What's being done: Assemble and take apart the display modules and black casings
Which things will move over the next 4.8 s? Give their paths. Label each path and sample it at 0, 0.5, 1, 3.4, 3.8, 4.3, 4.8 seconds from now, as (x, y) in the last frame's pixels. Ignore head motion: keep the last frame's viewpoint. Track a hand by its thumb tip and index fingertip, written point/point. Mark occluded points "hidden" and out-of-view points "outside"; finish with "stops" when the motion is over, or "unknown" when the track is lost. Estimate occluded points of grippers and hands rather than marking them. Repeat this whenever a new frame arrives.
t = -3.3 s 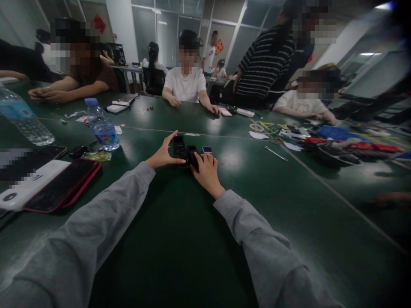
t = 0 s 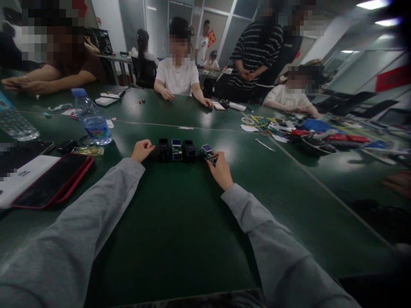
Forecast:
black casing: (189, 151) (189, 151) (189, 151) (306, 207) (202, 162) (191, 149) (193, 148)
display module on green circuit board: (208, 154) (258, 179) (343, 222) hidden hidden hidden hidden

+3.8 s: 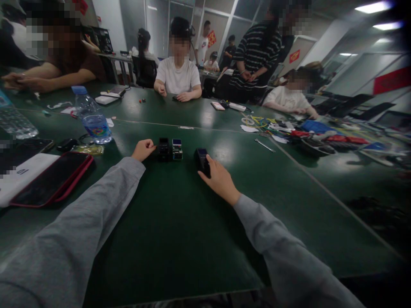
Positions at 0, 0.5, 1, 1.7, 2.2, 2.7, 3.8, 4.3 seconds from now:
black casing: (164, 149) (164, 149) (164, 149) (164, 149) (164, 149) (163, 149) (168, 161) (168, 162)
black casing: (203, 162) (192, 148) stops
display module on green circuit board: (177, 149) (177, 149) (179, 150) (220, 195) (317, 203) (309, 200) stops
left hand: (156, 148)/(149, 149) (156, 147)/(149, 149) (156, 148)/(149, 149) (156, 148)/(149, 149) (157, 146)/(152, 146) (156, 151)/(159, 137) (157, 150)/(161, 150) (157, 151)/(161, 150)
right hand: (201, 172)/(207, 155) (185, 160)/(190, 143) (179, 167)/(181, 152) (227, 207)/(228, 191) (315, 215)/(319, 198) unknown

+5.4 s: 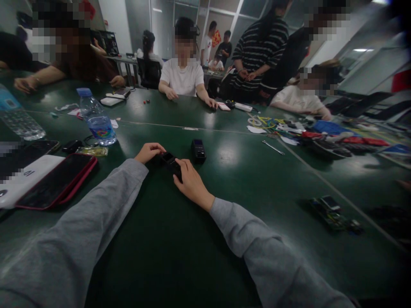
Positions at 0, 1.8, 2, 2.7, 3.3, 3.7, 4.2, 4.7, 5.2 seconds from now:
black casing: (171, 164) hidden hidden (309, 213) (174, 163) (173, 148) (175, 148) (177, 149) (181, 150)
left hand: (162, 151)/(164, 152) (161, 153)/(164, 152) (161, 153)/(165, 152) (162, 153)/(165, 152) (163, 147)/(164, 143) (170, 150)/(169, 143) (170, 152)/(171, 143) (174, 155)/(174, 144) (178, 161)/(178, 145)

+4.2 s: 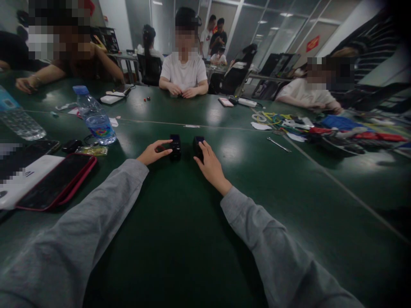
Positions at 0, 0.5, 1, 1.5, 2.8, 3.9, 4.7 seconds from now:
left hand: (171, 151)/(172, 141) (174, 154)/(175, 142) (179, 160)/(179, 144) (179, 159)/(179, 143) (179, 159)/(179, 143) (179, 156)/(178, 141) (175, 149)/(175, 139)

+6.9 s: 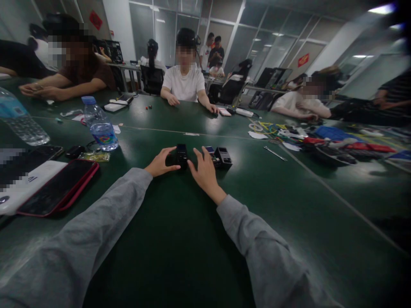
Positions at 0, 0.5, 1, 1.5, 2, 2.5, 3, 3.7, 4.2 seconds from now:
black casing: (182, 156) (177, 154) (196, 147) (193, 156) stops
right hand: (190, 161)/(195, 149) (175, 160)/(181, 145) (192, 154)/(198, 141) (188, 161)/(192, 148) (187, 164)/(187, 152) (191, 162)/(194, 151) (210, 164)/(206, 155) (213, 159)/(216, 149) (218, 164)/(223, 152)

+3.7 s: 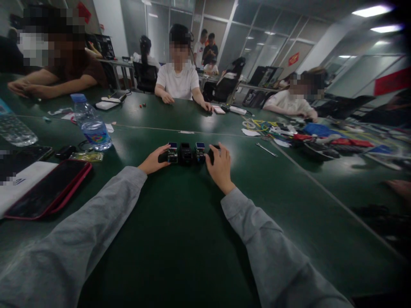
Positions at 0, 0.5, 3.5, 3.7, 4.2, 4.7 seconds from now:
black casing: (215, 154) (213, 154) hidden (343, 226) stops
left hand: (170, 164)/(171, 145) (169, 164)/(171, 145) (162, 158)/(170, 145) stops

